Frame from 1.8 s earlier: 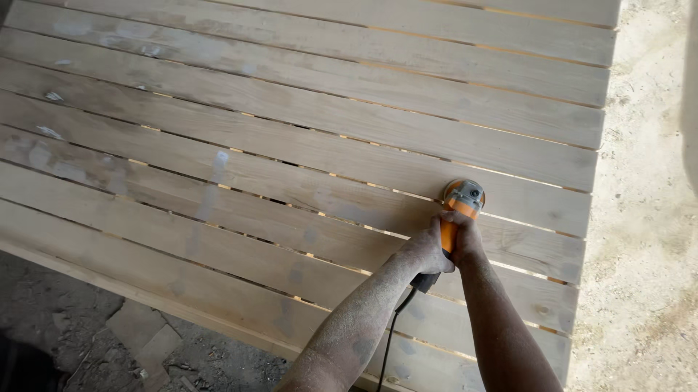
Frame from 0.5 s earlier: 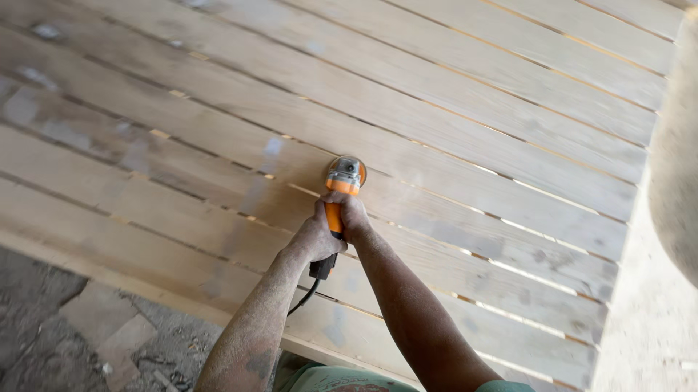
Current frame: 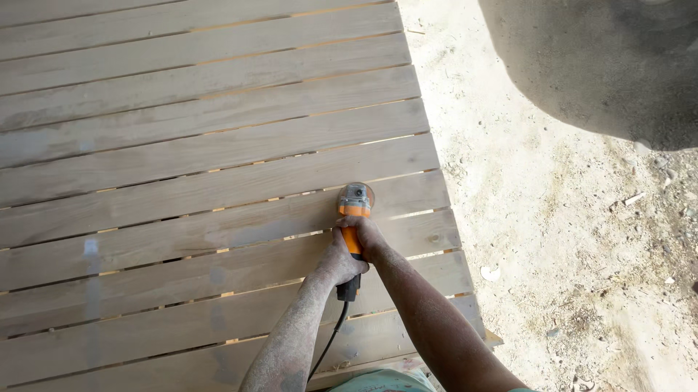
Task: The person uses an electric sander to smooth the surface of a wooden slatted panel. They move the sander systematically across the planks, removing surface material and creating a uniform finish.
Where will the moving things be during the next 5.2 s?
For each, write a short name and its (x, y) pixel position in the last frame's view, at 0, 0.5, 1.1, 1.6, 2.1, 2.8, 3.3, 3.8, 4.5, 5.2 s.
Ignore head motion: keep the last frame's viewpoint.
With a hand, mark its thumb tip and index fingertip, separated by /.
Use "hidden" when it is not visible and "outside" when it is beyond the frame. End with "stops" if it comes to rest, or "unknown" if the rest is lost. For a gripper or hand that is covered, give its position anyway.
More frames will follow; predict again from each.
orange and black corded electric sander: (352, 234) (436, 221) (269, 254) (291, 240) (336, 232) (366, 209) (341, 202) (335, 198) (348, 196) (336, 204)
left hand: (366, 270)/(337, 223) (440, 262)/(417, 215) (293, 283)/(256, 255) (277, 280)/(259, 256) (194, 244)/(159, 238) (156, 264)/(119, 259) (150, 267)/(113, 264) (145, 268)/(107, 266) (143, 266)/(108, 262) (163, 259)/(129, 254)
right hand: (342, 223)/(340, 222) (432, 210)/(426, 207) (257, 248)/(256, 243) (274, 240)/(286, 238) (320, 222)/(337, 215) (355, 194)/(365, 195) (330, 196)/(339, 197) (320, 192)/(330, 191) (331, 188)/(340, 188) (322, 197)/(332, 196)

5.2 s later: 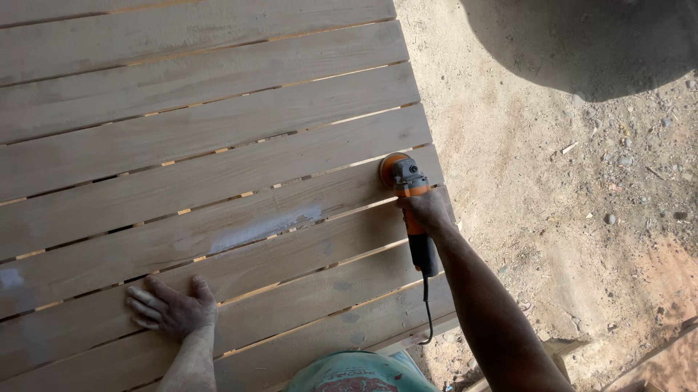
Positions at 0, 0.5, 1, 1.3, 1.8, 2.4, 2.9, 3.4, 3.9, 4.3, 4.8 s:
orange and black corded electric sander: (414, 209) (335, 241) (445, 204) (413, 217) (325, 248) (446, 205) (311, 237) (454, 187) (442, 204) (360, 247) (452, 220)
left hand: (197, 277)/(146, 277) (236, 263)/(189, 256) (229, 266)/(180, 262) (235, 264)/(185, 260) (236, 270)/(191, 265) (226, 268)/(178, 264) (234, 264)/(186, 258) (228, 262)/(182, 257) (229, 263)/(182, 260) (263, 262)/(220, 255) (245, 262)/(199, 256)
right hand: (399, 202)/(404, 198) (338, 239)/(351, 233) (435, 191)/(442, 192) (401, 205)/(412, 197) (307, 252)/(321, 244) (436, 189)/(445, 191) (295, 239)/(310, 230) (438, 179)/(449, 177) (426, 197)/(433, 194) (344, 250)/(359, 244) (437, 210)/(447, 210)

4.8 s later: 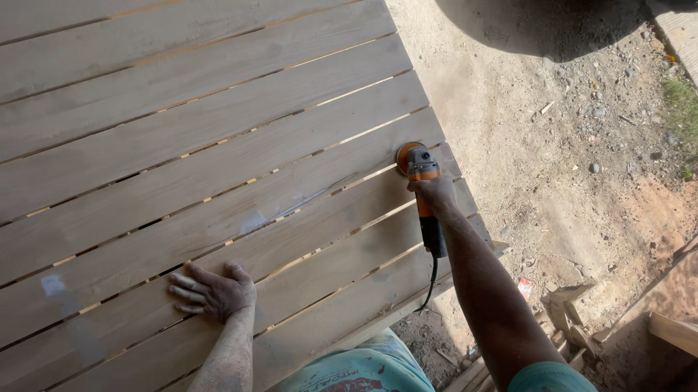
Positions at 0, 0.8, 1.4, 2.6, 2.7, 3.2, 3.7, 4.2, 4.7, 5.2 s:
orange and black corded electric sander: (425, 196) (400, 189) (411, 188) (395, 206) (409, 197) (404, 189) (293, 251) (353, 215) (419, 175) (281, 240)
left hand: (229, 264)/(182, 264) (214, 266)/(170, 264) (233, 257)/(186, 258) (200, 295)/(162, 289) (193, 299)/(154, 291) (199, 293)/(161, 287) (217, 315)/(199, 293) (206, 299)/(200, 302) (164, 305)/(118, 308) (167, 302)/(124, 303)
right hand: (410, 188)/(421, 187) (386, 190)/(398, 188) (397, 177)/(404, 175) (380, 200)/(388, 197) (395, 190)/(402, 187) (389, 185)/(395, 183) (278, 251)/(292, 243) (336, 208)/(347, 205) (404, 161)/(413, 160) (267, 248)/(282, 239)

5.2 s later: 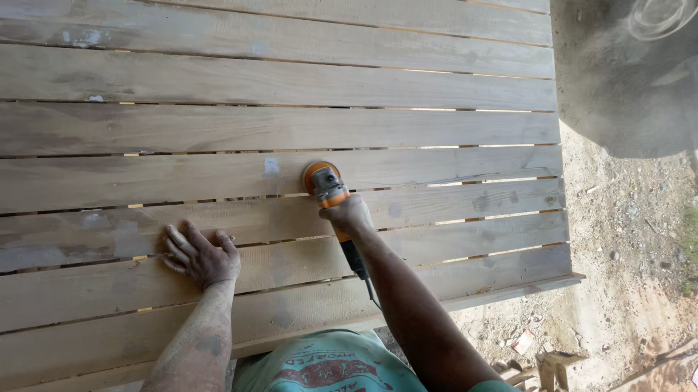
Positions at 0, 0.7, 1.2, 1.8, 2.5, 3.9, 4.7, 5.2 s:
orange and black corded electric sander: (338, 215) (465, 175) (506, 167) (355, 213) (353, 212) (409, 213) (268, 209) (185, 229)
left hand: (219, 238)/(184, 226) (199, 220)/(160, 207) (184, 224)/(144, 214) (253, 246)/(221, 221) (142, 219)/(105, 199) (140, 216)/(106, 193) (157, 206)/(116, 183) (226, 339)/(302, 294)
right hand: (324, 217)/(337, 215) (454, 164)/(460, 165) (500, 152)/(509, 154) (342, 199)/(353, 197) (337, 200)/(349, 198) (396, 199)/(405, 201) (250, 207)/(267, 201) (162, 235)/(180, 228)

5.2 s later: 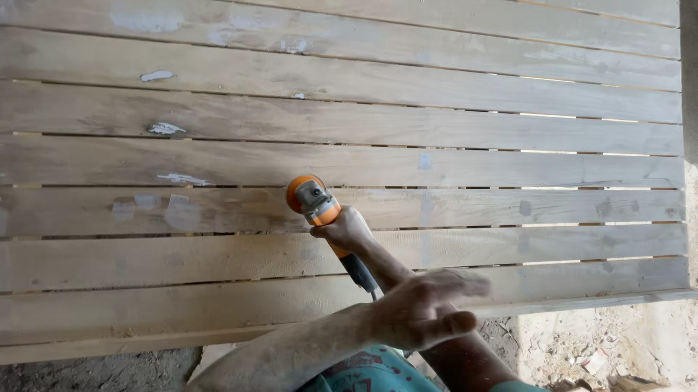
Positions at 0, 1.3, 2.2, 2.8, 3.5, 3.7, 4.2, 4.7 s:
orange and black corded electric sander: (332, 229) (321, 209) (437, 193) (344, 189) (480, 186) (426, 191) (378, 196) (486, 177)
left hand: (458, 321)/(483, 291) (338, 238)/(304, 195) (436, 221)/(419, 179) (359, 221)/(326, 185) (478, 218)/(461, 174) (431, 223)/(409, 181) (388, 225)/(358, 183) (477, 203)/(470, 157)
right hand: (316, 233)/(325, 228) (310, 194)/(309, 196) (429, 180)/(423, 179) (333, 184)/(330, 184) (476, 174)/(468, 174) (419, 179)/(413, 180) (366, 181)/(361, 179) (479, 159)/(473, 160)

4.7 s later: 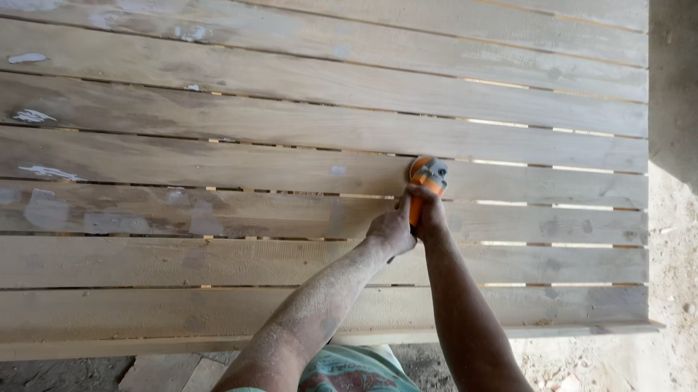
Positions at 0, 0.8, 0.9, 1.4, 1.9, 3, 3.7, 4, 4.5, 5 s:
orange and black corded electric sander: (418, 205) (283, 187) (327, 183) (485, 215) (293, 234) (346, 237) (344, 226) (217, 247) (289, 242) (464, 236)
left hand: (408, 233)/(402, 183) (304, 220)/(266, 179) (340, 217)/(308, 172) (475, 249)/(467, 202) (303, 271)/(275, 228) (358, 270)/(326, 224) (352, 265)/(324, 218) (242, 280)/(198, 242) (301, 281)/(266, 232) (457, 268)/(448, 212)
right hand: (411, 186)/(406, 186) (267, 176)/(272, 178) (314, 172)/(315, 174) (480, 201)/(473, 202) (285, 239)/(286, 235) (332, 225)/(333, 223) (332, 214)/(334, 213) (197, 242)/(203, 237) (271, 233)/(277, 229) (460, 216)/(454, 215)

